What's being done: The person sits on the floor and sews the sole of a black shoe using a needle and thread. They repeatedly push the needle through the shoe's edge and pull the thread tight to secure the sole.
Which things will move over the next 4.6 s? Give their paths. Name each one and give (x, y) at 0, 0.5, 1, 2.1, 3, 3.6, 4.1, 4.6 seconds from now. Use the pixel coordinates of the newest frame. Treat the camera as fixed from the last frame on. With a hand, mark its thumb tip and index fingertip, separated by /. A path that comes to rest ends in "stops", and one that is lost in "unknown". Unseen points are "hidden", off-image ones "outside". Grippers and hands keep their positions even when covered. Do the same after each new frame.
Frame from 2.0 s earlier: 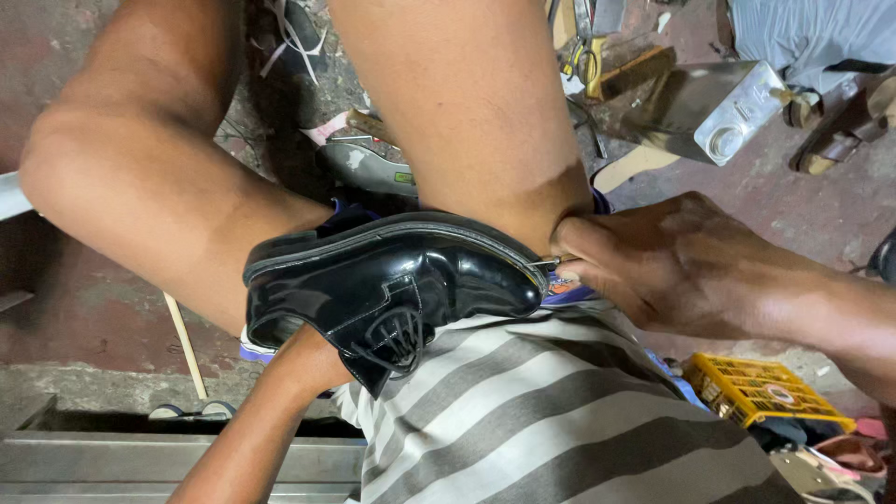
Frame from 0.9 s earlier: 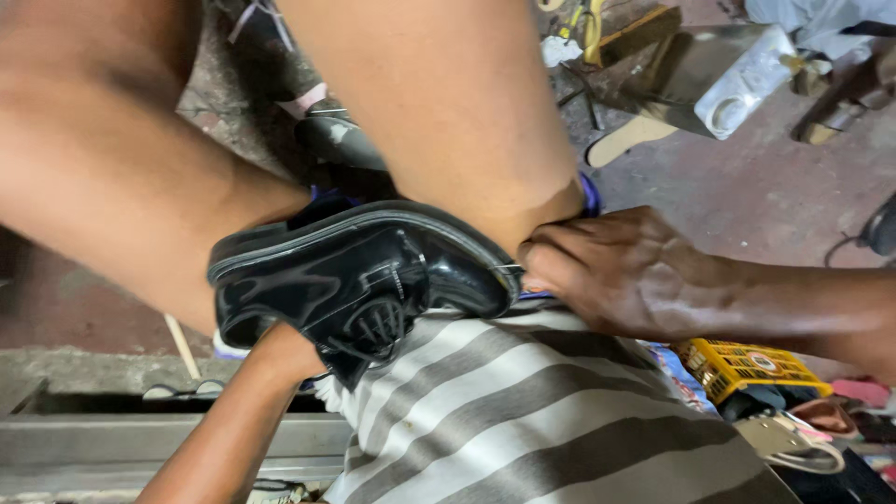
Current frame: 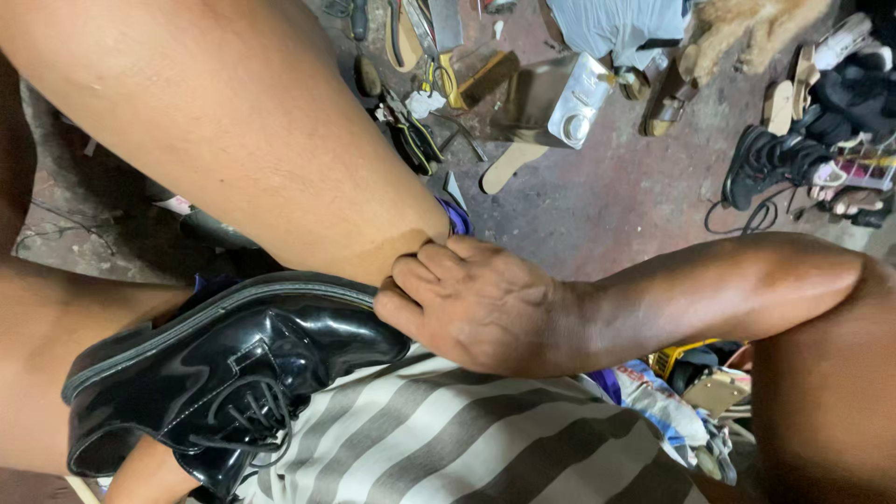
shiny black lace-up shoe: (235, 370) (273, 347) (215, 372) (166, 357) (173, 410) (272, 354) (249, 373) (261, 366)
wooden-handled stitching awl: (413, 286) (434, 247) (465, 222) (360, 312) (409, 289) (432, 278) (408, 299) (411, 294)
black sewing thread: hidden hidden (389, 272) hidden (388, 277) (383, 292) hidden hidden
left hand: (253, 407)/(252, 377) (274, 414)/(279, 387) (108, 485)/(70, 470) (372, 346)/(277, 224) (381, 361)/(271, 224) (167, 492)/(155, 460) (163, 481)/outside outside/(134, 496)
right hand: (419, 318)/(399, 296) (416, 297)/(460, 219) (445, 280)/(482, 210) (355, 334)/(356, 318) (456, 264)/(433, 224) (424, 317)/(395, 251) (379, 360)/(355, 295) (385, 352)/(367, 289)

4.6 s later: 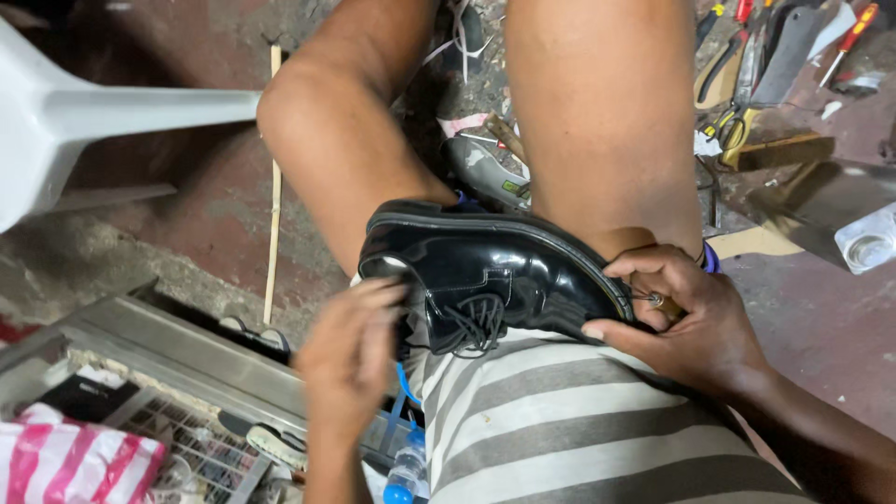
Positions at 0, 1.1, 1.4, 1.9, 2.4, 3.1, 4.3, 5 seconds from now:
shiny black lace-up shoe: (493, 277) (481, 280) (477, 280) (479, 268) (472, 270) (513, 240) (497, 271) (479, 279)
wooden-handled stitching awl: (658, 301) hidden hidden (610, 278) (637, 244) (627, 283) (625, 298) (638, 299)
left hand: (380, 321)/(381, 305) (440, 306)/(441, 291) (445, 318)/(453, 283) (458, 324)/(463, 293) (421, 311)/(427, 292) (588, 315)/(590, 261) (512, 314)/(464, 301) (437, 330)/(462, 276)
right hand: (595, 332)/(619, 273) (639, 348)/(629, 256) (653, 331)/(664, 330) (568, 283)/(589, 289) (599, 254)/(607, 274) (672, 315)/(627, 275) (682, 335)/(628, 298) (673, 313)/(639, 303)

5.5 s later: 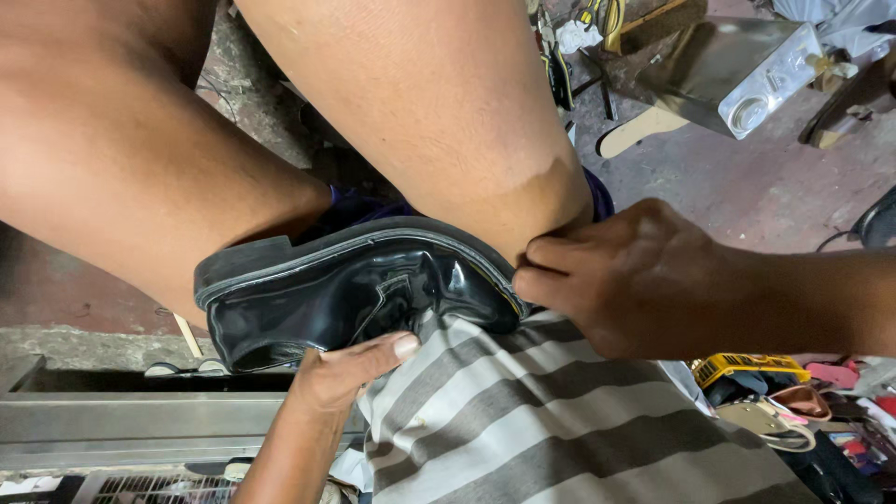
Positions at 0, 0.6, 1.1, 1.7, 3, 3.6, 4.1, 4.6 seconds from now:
shiny black lace-up shoe: (361, 291) (381, 291) (371, 279) (377, 254) (412, 260) (416, 275) (399, 262) (397, 253)
wooden-handled stitching awl: (535, 279) (533, 271) (544, 283) (544, 283) (544, 283) (588, 298) (575, 292) (550, 288)
left hand: (405, 351)/(394, 275) (252, 379)/(245, 365) (219, 371)/(199, 359) (345, 370)/(340, 348) (394, 330)/(392, 298) (416, 322)/(424, 293) (404, 306)/(417, 276) (396, 303)/(408, 279)
right hand: (582, 285)/(548, 285) (549, 288)/(540, 256) (416, 360)/(354, 365) (447, 308)/(409, 317) (505, 429)/(447, 401) (592, 309)/(597, 288) (578, 304)/(581, 284) (555, 298)/(555, 277)

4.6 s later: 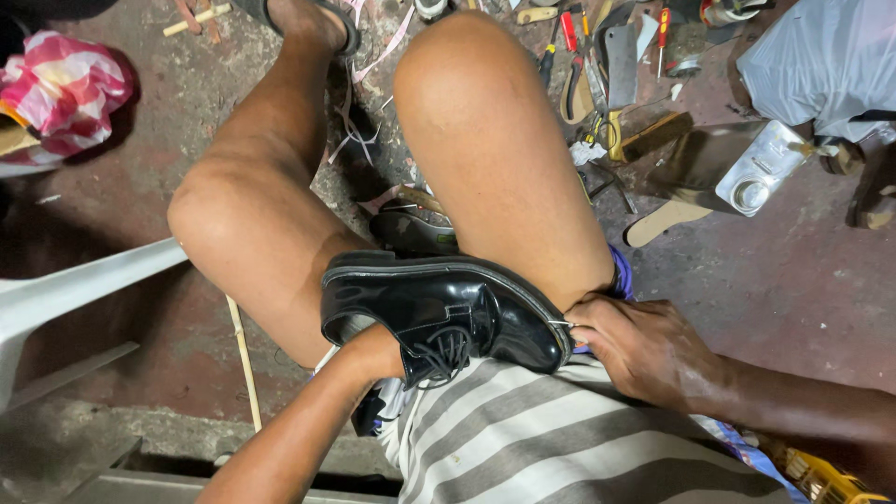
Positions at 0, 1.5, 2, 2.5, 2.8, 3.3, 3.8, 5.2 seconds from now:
shiny black lace-up shoe: (445, 314) (442, 328) (429, 327) (427, 329) (432, 317) (440, 297) (436, 296) (431, 301)
wooden-handled stitching awl: (571, 325) (600, 300) (599, 294) (598, 289) hidden hidden hidden (613, 281)
black sewing thread: hidden hidden hidden (574, 308) (580, 306) (587, 299) (566, 295) (557, 285)
left hand: (445, 358)/(455, 338) (440, 369)/(443, 344) (423, 379)/(428, 348) (407, 380)/(410, 355) (336, 344)/(334, 327) (561, 317)/(556, 291) (547, 302)/(542, 291) (555, 307)/(544, 288)
right hand: (580, 337)/(576, 317) (574, 332)/(619, 293) (600, 326)/(591, 311) (607, 307)/(649, 288) (609, 324)/(634, 290) (608, 314)/(641, 282) (597, 309)/(627, 282) (562, 295)/(567, 293)

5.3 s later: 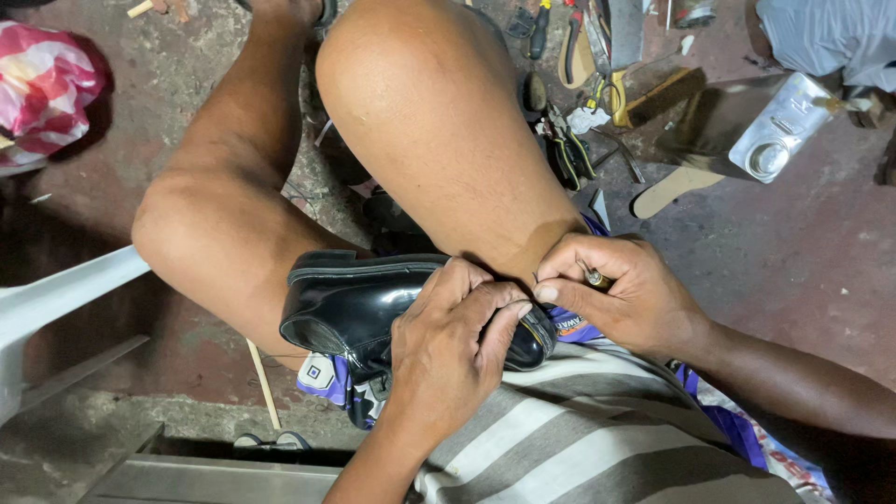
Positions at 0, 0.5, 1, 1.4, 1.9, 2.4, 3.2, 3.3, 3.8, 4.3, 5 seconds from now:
shiny black lace-up shoe: (395, 311) (378, 320) (366, 322) (361, 319) (359, 317) (363, 317) (360, 314) (359, 316) (365, 318) stops
wooden-handled stitching awl: (594, 277) (575, 297) (557, 299) (556, 293) (555, 291) (553, 290) (557, 273) (554, 274) (557, 287) (559, 297) hidden
black sewing thread: (532, 286) (502, 301) (481, 285) (483, 290) (480, 286) (484, 290) (495, 280) (492, 282) (485, 300) (485, 312) (531, 373)
left hand: (525, 310)/(515, 293) (492, 323)/(482, 306) (461, 311)/(457, 298) (464, 310)/(455, 294) (468, 314)/(459, 295) (473, 315)/(465, 297) (473, 316)/(462, 290) (479, 312)/(467, 291) (478, 311)/(466, 300) (466, 325)/(463, 308) (555, 395)/(473, 251)
right hand: (542, 292)/(547, 287) (522, 333)/(515, 302) (507, 314)/(512, 306) (510, 311)/(515, 305) (504, 312)/(494, 286) (496, 305)/(496, 295) (506, 294)/(507, 290) (505, 295)/(506, 290) (503, 308)/(504, 295) (515, 327)/(507, 285) (519, 337)/(517, 323)

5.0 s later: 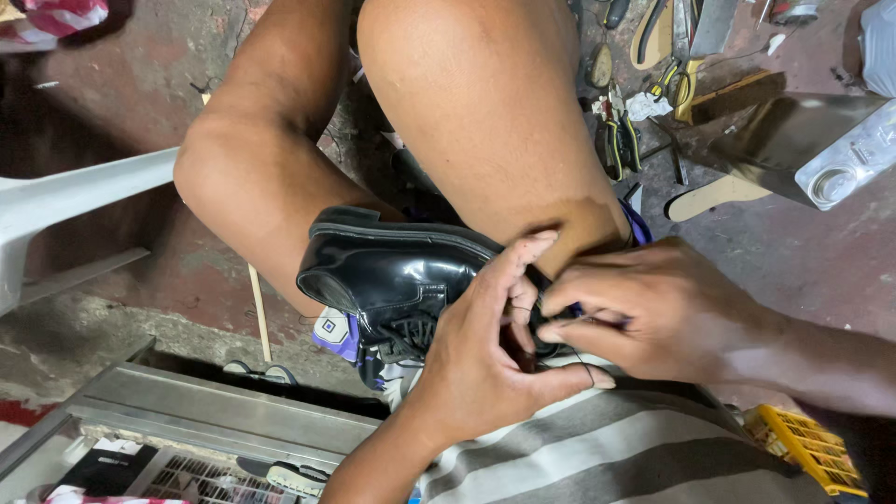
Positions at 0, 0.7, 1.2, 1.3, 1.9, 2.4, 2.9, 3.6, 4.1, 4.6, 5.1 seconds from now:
shiny black lace-up shoe: (417, 280) (410, 284) (410, 289) (419, 285) (453, 272) (439, 274) (429, 274) (425, 289) (425, 281) (439, 278) (466, 286)
wooden-handled stitching awl: hidden hidden (686, 307) (650, 329) (623, 295) (607, 303) (595, 305) hidden hidden (560, 316) (565, 289)
black sewing thread: (577, 358) (577, 246) (570, 247) (581, 243) (616, 222) (620, 224) (621, 223) (594, 239) (597, 273) (616, 247) (632, 225)
left hand: (604, 384)/(540, 224) (587, 373)/(523, 206) (350, 335)/(333, 301) (333, 338)/(313, 306) (308, 332)/(308, 335) (329, 332)/(308, 366) (204, 316)/(208, 316) (394, 311)/(393, 305) (398, 327)/(399, 292) (402, 317)/(406, 307) (420, 298)/(416, 317)
right hand: (562, 320)/(562, 306) (590, 292)/(566, 255) (666, 307)/(633, 258) (633, 329)/(612, 264) (565, 327)/(583, 256) (547, 340)/(563, 267) (538, 341)/(550, 270) (604, 382)/(587, 261) (591, 327)/(600, 316) (517, 303)/(541, 308) (518, 287)/(546, 288)

